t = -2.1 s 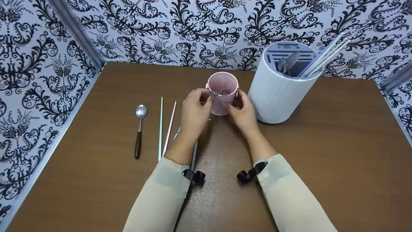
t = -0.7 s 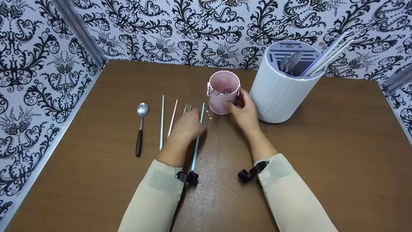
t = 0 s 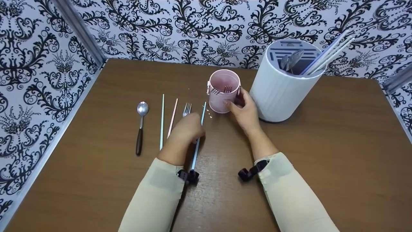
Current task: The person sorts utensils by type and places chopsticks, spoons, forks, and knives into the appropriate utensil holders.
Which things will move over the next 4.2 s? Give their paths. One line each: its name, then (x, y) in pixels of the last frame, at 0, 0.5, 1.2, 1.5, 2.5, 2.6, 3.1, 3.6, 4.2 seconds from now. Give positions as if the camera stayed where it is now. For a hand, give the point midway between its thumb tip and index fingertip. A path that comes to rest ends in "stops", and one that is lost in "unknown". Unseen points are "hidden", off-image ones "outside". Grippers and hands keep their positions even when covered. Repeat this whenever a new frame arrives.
light blue chopstick: (198, 139) (198, 139) (198, 127) (200, 122) (217, 100) (222, 98) (250, 72) (303, 29) (350, 31)
left hand: (201, 133) (202, 134) (201, 121) (202, 116) (217, 101) (222, 100) (250, 78) (303, 38) (340, 46)
right hand: (231, 95) (235, 99) (264, 110) (299, 105) (296, 100) stops

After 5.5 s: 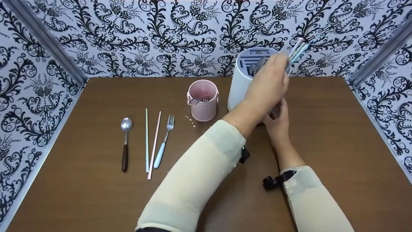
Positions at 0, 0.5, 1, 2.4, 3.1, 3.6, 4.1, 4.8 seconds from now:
left hand: (288, 70) (288, 71) (285, 80) (229, 119) (201, 112) (185, 107) (174, 118) (169, 131)

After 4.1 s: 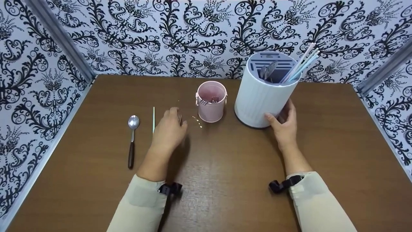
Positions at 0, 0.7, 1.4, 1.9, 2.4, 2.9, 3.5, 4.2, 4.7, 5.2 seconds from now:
fork with light blue handle: (180, 120) (180, 120) (177, 123) (178, 124) (180, 127) (177, 135) (178, 125) (179, 77) (198, 88) (203, 97)
left hand: (182, 117) (176, 130) (172, 133) (174, 136) (176, 138) (180, 137) (179, 119) (186, 80) (199, 88) (202, 95)
right hand: (278, 107) (283, 108) (271, 113) (228, 107) (223, 107) stops

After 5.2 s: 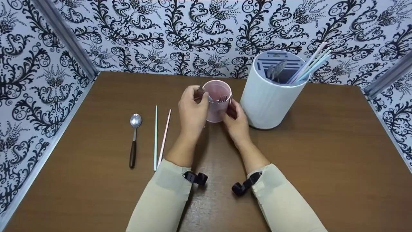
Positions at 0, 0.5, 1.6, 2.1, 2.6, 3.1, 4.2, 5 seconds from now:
fork with light blue handle: (207, 97) (209, 100) (211, 105) stops
pink chopstick: (164, 139) (164, 139) (164, 139) (164, 139) (164, 139) (164, 139) (168, 122) (168, 122)
left hand: (207, 94) (208, 98) (205, 102) (196, 101) (185, 105) (171, 113) (165, 130) (167, 133)

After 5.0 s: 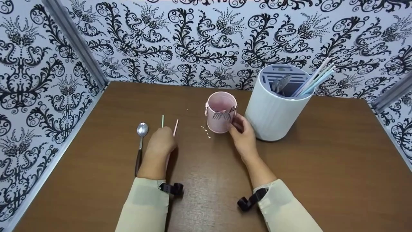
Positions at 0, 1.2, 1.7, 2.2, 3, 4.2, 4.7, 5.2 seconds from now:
pink chopstick: (174, 131) (174, 131) (173, 146) (176, 143) (190, 129) (262, 57) (311, 54) (322, 73)
left hand: (172, 143) (173, 143) (177, 143) (179, 135) (190, 123) (267, 68) (310, 67) (315, 83)
right hand: (232, 121) (287, 131) (299, 120) (291, 119) stops

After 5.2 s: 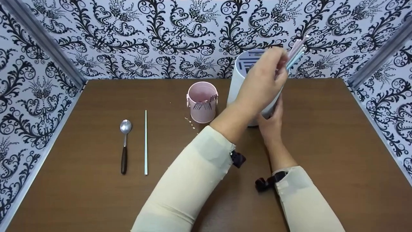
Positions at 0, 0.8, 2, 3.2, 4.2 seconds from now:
pink chopstick: (291, 55) (289, 62) stops
left hand: (286, 66) (284, 72) (285, 72) (276, 94) (243, 118)

